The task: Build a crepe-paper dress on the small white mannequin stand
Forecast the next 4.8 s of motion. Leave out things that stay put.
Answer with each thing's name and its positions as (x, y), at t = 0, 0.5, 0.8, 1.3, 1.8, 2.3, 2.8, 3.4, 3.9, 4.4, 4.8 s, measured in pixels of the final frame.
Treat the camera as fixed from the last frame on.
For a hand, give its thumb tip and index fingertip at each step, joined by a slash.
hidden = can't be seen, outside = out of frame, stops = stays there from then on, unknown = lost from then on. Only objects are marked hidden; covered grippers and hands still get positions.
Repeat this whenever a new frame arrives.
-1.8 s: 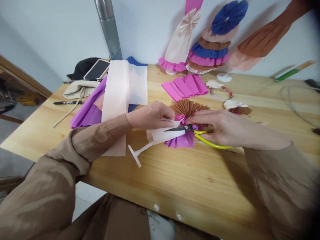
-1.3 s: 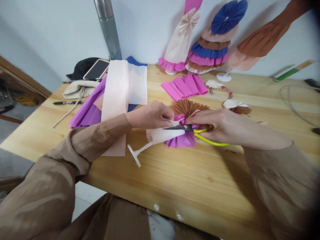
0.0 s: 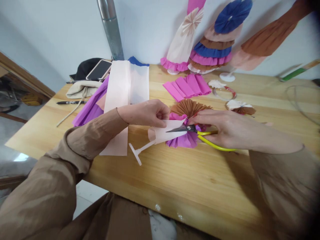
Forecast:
red and yellow handled scissors: (192, 129) (191, 129) (191, 129) (189, 128) (189, 127) (207, 128) (170, 160) (137, 168) (175, 158) (167, 158) (172, 157)
small white mannequin with brown fan and purple ruffle dress: (174, 129) (174, 129) (174, 129) (173, 129) (173, 130) (174, 128) (174, 126) (161, 124) (160, 111) (157, 112) (158, 108)
left hand: (163, 126)/(159, 125) (163, 124)/(159, 123) (165, 125)/(158, 123) (163, 124)/(158, 124) (164, 124)/(158, 123) (165, 125)/(159, 124) (164, 126)/(161, 125) (163, 125)/(158, 124) (153, 119)/(150, 118) (166, 101)/(155, 118) (159, 118)/(159, 122)
right hand: (203, 131)/(190, 130) (202, 132)/(188, 129) (200, 131)/(188, 131) (199, 129)/(186, 131) (200, 127)/(185, 127) (218, 133)/(198, 125) (188, 162)/(171, 156) (150, 164)/(137, 158) (183, 156)/(171, 153) (177, 156)/(164, 152) (183, 153)/(168, 150)

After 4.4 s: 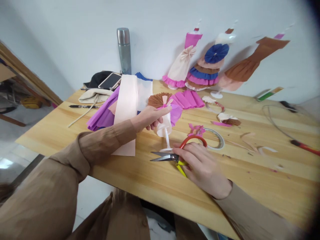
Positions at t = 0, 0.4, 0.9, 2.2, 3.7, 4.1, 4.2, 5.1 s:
red and yellow handled scissors: (174, 157) (178, 156) (204, 119) (201, 129) (229, 125) (201, 134) (204, 129) (202, 140)
small white mannequin with brown fan and purple ruffle dress: (165, 117) (165, 115) (164, 116) (176, 112) stops
left hand: (172, 109)/(162, 123) (165, 123)/(165, 126) (164, 122)/(166, 124) (172, 119)/(174, 121) (174, 121)/(169, 123) (172, 118)/(169, 121) stops
right hand: (181, 155)/(171, 151) (187, 152)/(174, 150) (215, 119)/(191, 130) (217, 127)/(193, 137) (215, 139)/(212, 127) (219, 141)/(187, 135) (221, 135)/(190, 133) (183, 148)/(186, 138)

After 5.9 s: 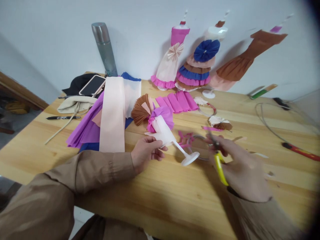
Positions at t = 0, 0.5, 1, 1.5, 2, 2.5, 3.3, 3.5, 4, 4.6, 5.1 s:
red and yellow handled scissors: (216, 146) (180, 167) (175, 166) (165, 157) (177, 160) (177, 152) (173, 160) (168, 153) (170, 153) (170, 153) (168, 150)
left hand: (162, 142)/(160, 144) (160, 137)/(159, 138) (160, 135)/(159, 137) (159, 134)/(158, 135) (159, 135)/(159, 135) (161, 135)/(160, 135) (160, 135)/(158, 136) stops
right hand: (211, 150)/(206, 136) (190, 179)/(167, 169) (184, 178)/(161, 168) (196, 186)/(166, 161) (206, 188)/(173, 163) (204, 175)/(172, 157) (187, 160)/(166, 168) (177, 154)/(161, 160) (175, 160)/(164, 158) (178, 158)/(161, 157) (175, 157)/(161, 156)

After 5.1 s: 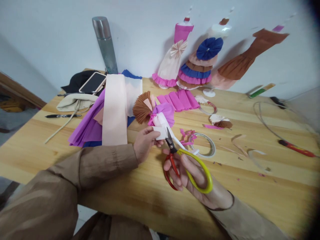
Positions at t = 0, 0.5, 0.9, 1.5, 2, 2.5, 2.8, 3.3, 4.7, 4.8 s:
red and yellow handled scissors: (173, 147) (174, 149) (188, 163) (196, 158) (187, 146) (182, 141) (182, 142) stops
left hand: (161, 134)/(161, 135) (162, 134)/(161, 135) (164, 134)/(162, 134) (168, 132)/(165, 133) (168, 133)/(160, 136) (167, 132)/(164, 133) (168, 132)/(164, 132) (169, 133)/(164, 132) stops
right hand: (180, 154)/(165, 153) (181, 156)/(167, 159) (195, 181)/(176, 167) (203, 170)/(198, 150) (193, 154)/(190, 139) (188, 149)/(185, 134) (188, 149)/(184, 134) (189, 150)/(186, 137) (191, 152)/(190, 142) (190, 152)/(189, 142)

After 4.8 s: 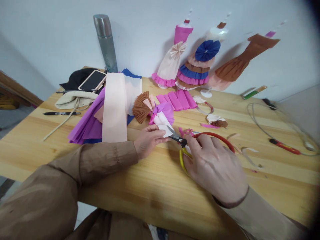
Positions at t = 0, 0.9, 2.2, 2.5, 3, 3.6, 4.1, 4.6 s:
red and yellow handled scissors: (182, 141) (179, 137) (177, 137) (178, 138) (202, 134) (197, 141) (203, 141) (199, 156)
small white mannequin with brown fan and purple ruffle dress: (161, 120) (161, 121) (162, 121) (163, 120) (164, 120) (164, 124) (164, 124) (161, 109)
small pale pink crepe-paper offcut: hidden hidden hidden (163, 131) (167, 131) (147, 143) (155, 162) (155, 162)
left hand: (170, 132)/(166, 131) (170, 132)/(167, 131) (170, 133)/(167, 131) (169, 133)/(167, 130) (166, 134)/(162, 134) (134, 137)/(142, 134) (159, 156)/(158, 153) (188, 144)/(180, 144)
right hand: (189, 149)/(188, 140) (184, 143)/(184, 133) (186, 144)/(182, 131) (187, 145)/(185, 138) (201, 145)/(201, 136) (188, 148)/(191, 141) (189, 149)/(195, 141) (178, 161)/(189, 152)

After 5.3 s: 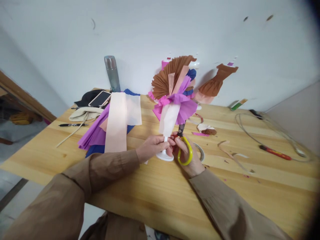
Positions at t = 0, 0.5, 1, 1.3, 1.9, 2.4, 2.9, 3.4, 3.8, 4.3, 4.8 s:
red and yellow handled scissors: (180, 134) (219, 133) (180, 136) (180, 141) (178, 143) (177, 144) (175, 145) (174, 145) (174, 144) (177, 143) (177, 144)
small white mannequin with brown fan and purple ruffle dress: (170, 113) (169, 116) (172, 109) (168, 112) (178, 118) (175, 119) (168, 118) (159, 119) (163, 118) (171, 118) (171, 118)
left hand: (175, 145)/(172, 150) (155, 138)/(146, 144) (170, 135)/(169, 142) (170, 136)/(169, 139) (175, 144)/(172, 146) (168, 135)/(167, 128) (172, 144)/(170, 138) (171, 141)/(169, 139) (173, 141)/(167, 138) (166, 133)/(161, 132) (162, 139)/(161, 137)
right hand: (176, 137)/(175, 134) (200, 141)/(209, 125) (168, 141)/(173, 137) (167, 146)/(174, 141) (162, 150)/(172, 139) (160, 150)/(171, 142) (162, 149)/(170, 141) (162, 150)/(168, 145) (161, 150)/(169, 144) stops

